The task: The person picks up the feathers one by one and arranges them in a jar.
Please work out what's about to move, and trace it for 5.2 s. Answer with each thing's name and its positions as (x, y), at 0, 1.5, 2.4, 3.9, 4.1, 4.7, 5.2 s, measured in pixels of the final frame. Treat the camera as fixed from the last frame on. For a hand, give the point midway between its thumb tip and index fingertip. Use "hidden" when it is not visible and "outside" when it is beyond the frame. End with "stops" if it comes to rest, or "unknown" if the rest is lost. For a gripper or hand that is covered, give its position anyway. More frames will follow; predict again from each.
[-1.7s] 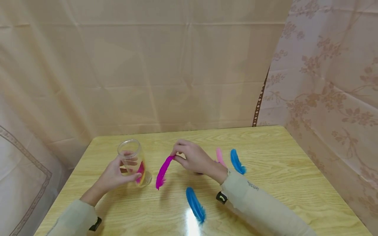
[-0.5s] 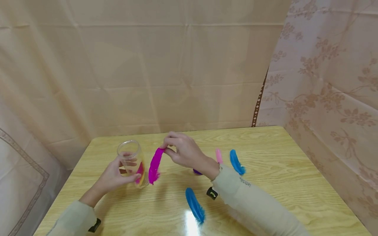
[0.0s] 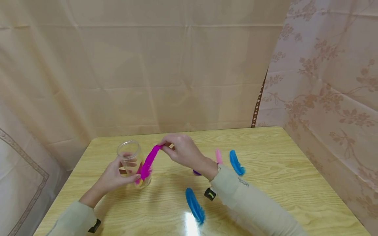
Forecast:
magenta feather: (148, 162) (139, 151) (129, 137) (130, 149) (130, 151) (130, 155) (131, 157)
right hand: (159, 148) (151, 137) (144, 128) (137, 138) (137, 139) (135, 142) (134, 145)

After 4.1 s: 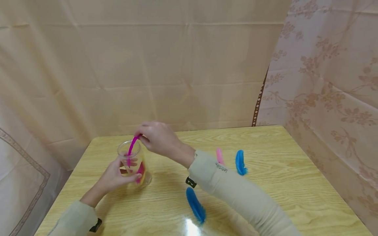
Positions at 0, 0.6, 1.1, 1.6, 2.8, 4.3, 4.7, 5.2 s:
magenta feather: (131, 149) (131, 153) (131, 156) (135, 159) (138, 171) stops
right hand: (137, 137) (135, 141) (135, 144) (134, 144) (137, 142) (178, 136) (205, 136) (234, 147)

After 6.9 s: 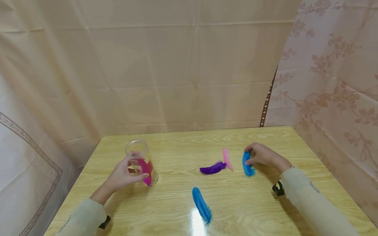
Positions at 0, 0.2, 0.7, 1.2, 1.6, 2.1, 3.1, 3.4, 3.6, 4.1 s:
blue feather: (247, 164) (246, 164) (248, 166) (250, 167) (250, 165) (248, 163) (247, 162) (248, 161) (244, 159) (240, 154)
right hand: (245, 157) (245, 157) (247, 157) (247, 155) (246, 152) (243, 149) (240, 147) (239, 145) (235, 142) (228, 137)

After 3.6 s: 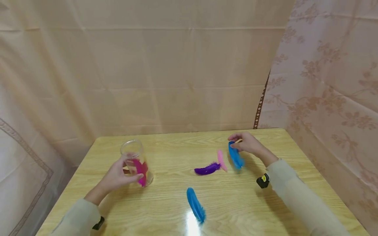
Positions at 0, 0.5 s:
blue feather: (234, 155) (228, 151)
right hand: (230, 143) (223, 138)

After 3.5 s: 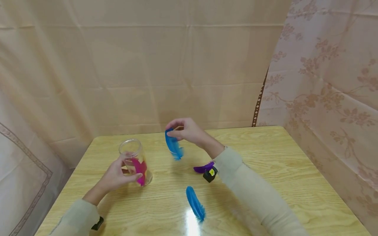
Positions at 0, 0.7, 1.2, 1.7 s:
blue feather: (173, 145) (162, 147) (158, 147) (154, 147)
right hand: (167, 132) (156, 134) (152, 135) (148, 134)

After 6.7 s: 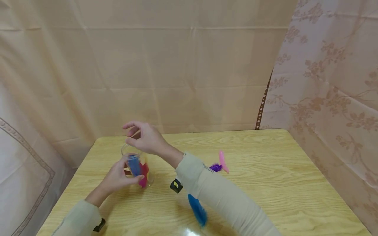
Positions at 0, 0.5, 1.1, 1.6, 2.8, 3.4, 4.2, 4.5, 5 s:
right hand: (125, 136) (125, 137) (124, 137) (124, 138) (164, 155) (183, 178) (191, 195) stops

